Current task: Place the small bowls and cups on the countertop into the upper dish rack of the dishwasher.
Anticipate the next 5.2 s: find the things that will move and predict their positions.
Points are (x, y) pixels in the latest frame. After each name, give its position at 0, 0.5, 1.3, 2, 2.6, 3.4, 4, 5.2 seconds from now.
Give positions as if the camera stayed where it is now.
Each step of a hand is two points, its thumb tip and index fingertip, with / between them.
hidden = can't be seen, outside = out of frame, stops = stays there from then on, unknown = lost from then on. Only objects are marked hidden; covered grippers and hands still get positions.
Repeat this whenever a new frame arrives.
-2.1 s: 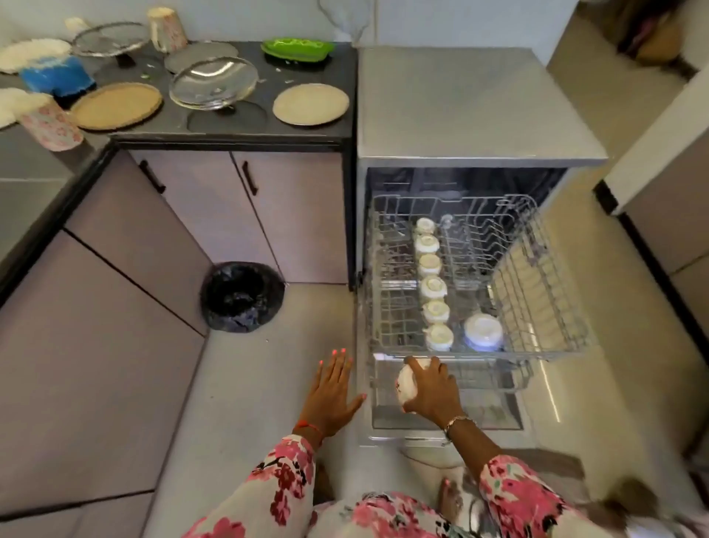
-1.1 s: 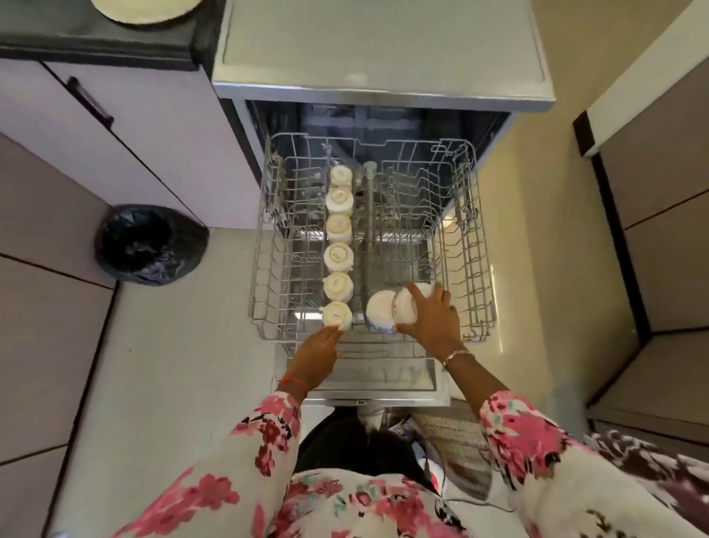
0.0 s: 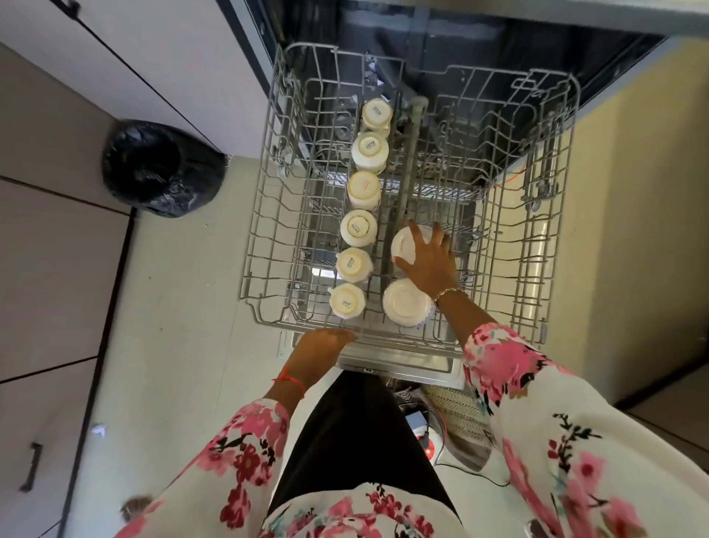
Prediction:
pink patterned mug: outside outside outside outside outside outside (56, 281) (292, 282)
left hand: (328, 360)/(350, 345) (339, 359)/(329, 320) outside outside outside outside outside (251, 288)/(237, 257)
right hand: (396, 259)/(412, 220) (377, 322)/(388, 287) outside/(2, 166) outside outside outside (12, 306)/(5, 254) (301, 333)/(282, 277)

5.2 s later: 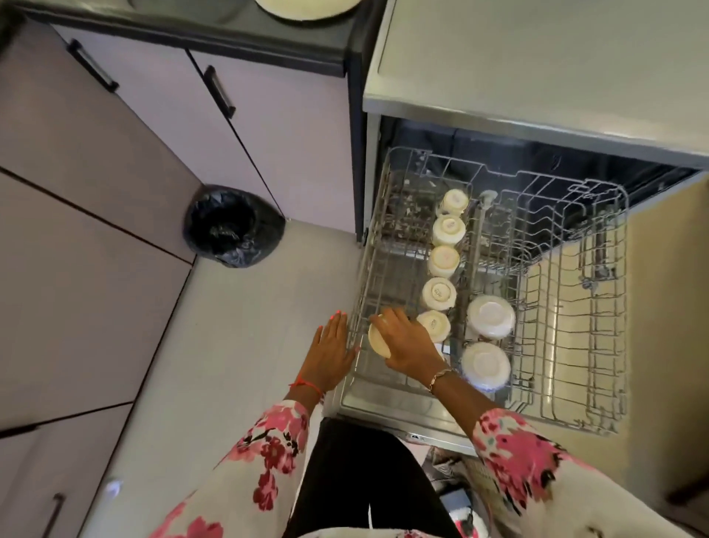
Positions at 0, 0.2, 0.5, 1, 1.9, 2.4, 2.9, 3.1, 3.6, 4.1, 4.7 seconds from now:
left hand: (359, 340)/(341, 311) (351, 345)/(347, 316) (351, 343)/(348, 313) (350, 346)/(347, 317) (33, 269)/(49, 221) outside outside outside outside outside outside
right hand: (401, 386)/(383, 332) (395, 358)/(366, 327) (407, 374)/(370, 333) (376, 354)/(374, 307) (122, 230)/(148, 198) outside outside outside outside outside outside

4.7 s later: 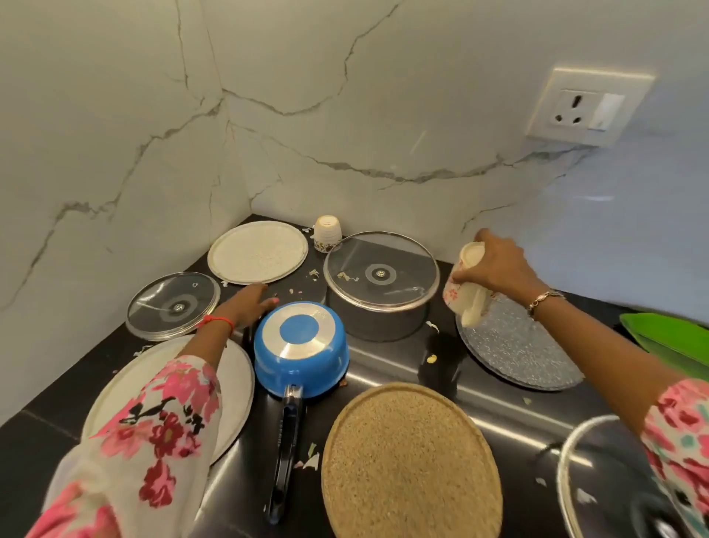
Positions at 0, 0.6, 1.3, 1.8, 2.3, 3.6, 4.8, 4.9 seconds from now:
cream mug with red flowers: (469, 282) outside hidden hidden hidden outside hidden hidden
left hand: (277, 302)/(267, 294) outside/(371, 482) unknown
right hand: (449, 279)/(471, 246) outside/(581, 516) unknown

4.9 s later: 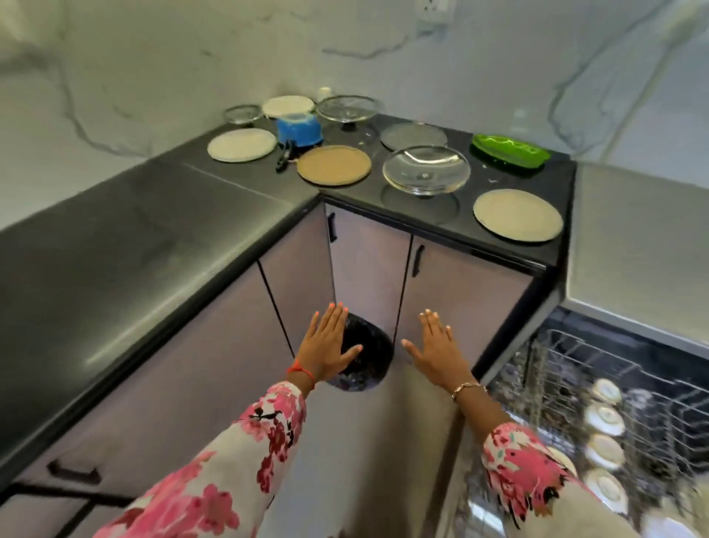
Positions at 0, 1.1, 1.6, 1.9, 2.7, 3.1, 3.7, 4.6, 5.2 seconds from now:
small white teacup: (325, 94) (325, 94) (325, 94) (323, 95) (319, 78) (326, 113) (347, 212) outside outside
left hand: (362, 345)/(345, 306) (300, 123)/(289, 106) (294, 111)/(289, 105) (302, 125)/(301, 118) (286, 110)/(283, 106) (283, 128)/(278, 126) (323, 228)/(316, 224) outside outside
right hand: (405, 339)/(425, 310) (338, 123)/(350, 109) (325, 91)/(334, 83) (321, 89)/(326, 81) (315, 78)/(317, 62) (321, 113)/(322, 99) (339, 214)/(345, 194) outside outside

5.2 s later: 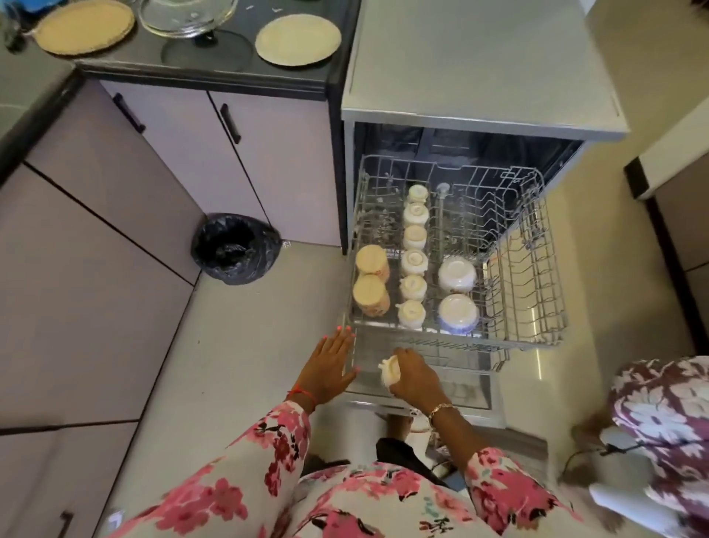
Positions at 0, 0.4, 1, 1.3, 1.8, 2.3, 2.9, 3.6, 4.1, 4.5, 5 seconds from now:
small white teacup: (391, 372) (431, 311) (390, 228) (369, 237) stops
left hand: (360, 365)/(352, 329) (390, 311)/(375, 290) (356, 243)/(347, 222) (352, 250)/(347, 231) (356, 256)/(348, 229) (356, 263)/(348, 241) (304, 289)/(291, 264) (66, 208)/(62, 187) outside outside outside
right hand: (389, 383)/(395, 355) (430, 323)/(433, 292) (390, 234)/(392, 214) (369, 243)/(372, 224) (361, 248)/(368, 229) (380, 254)/(388, 247) (339, 272)/(348, 263) (174, 183)/(193, 153) (81, 83)/(96, 57) (26, 28)/(41, 11) outside/(14, 15)

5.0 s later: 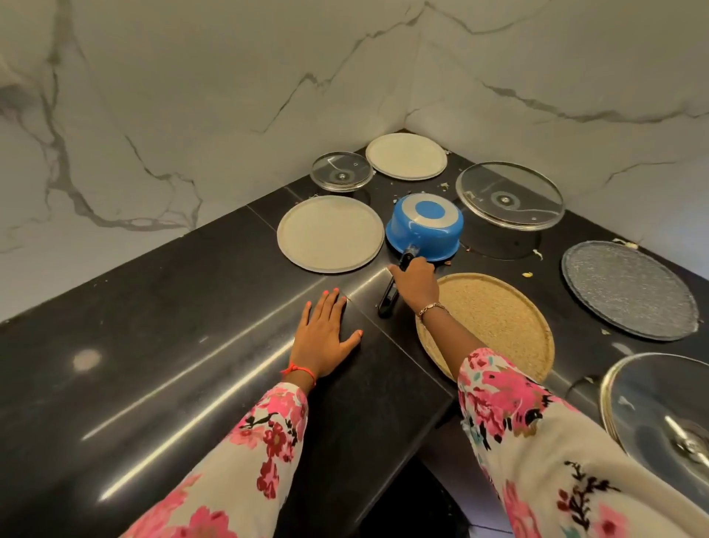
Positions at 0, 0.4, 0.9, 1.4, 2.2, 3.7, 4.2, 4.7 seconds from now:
blue saucepan with black handle: (424, 226) (424, 228) (421, 234) (476, 332) outside hidden hidden outside
left hand: (361, 330)/(343, 293) (360, 328)/(344, 291) (361, 331)/(345, 294) (383, 404)/(365, 359) outside unknown
right hand: (390, 264)/(408, 268) (396, 262)/(405, 263) (411, 268)/(422, 273) (469, 406)/(472, 421) outside unknown

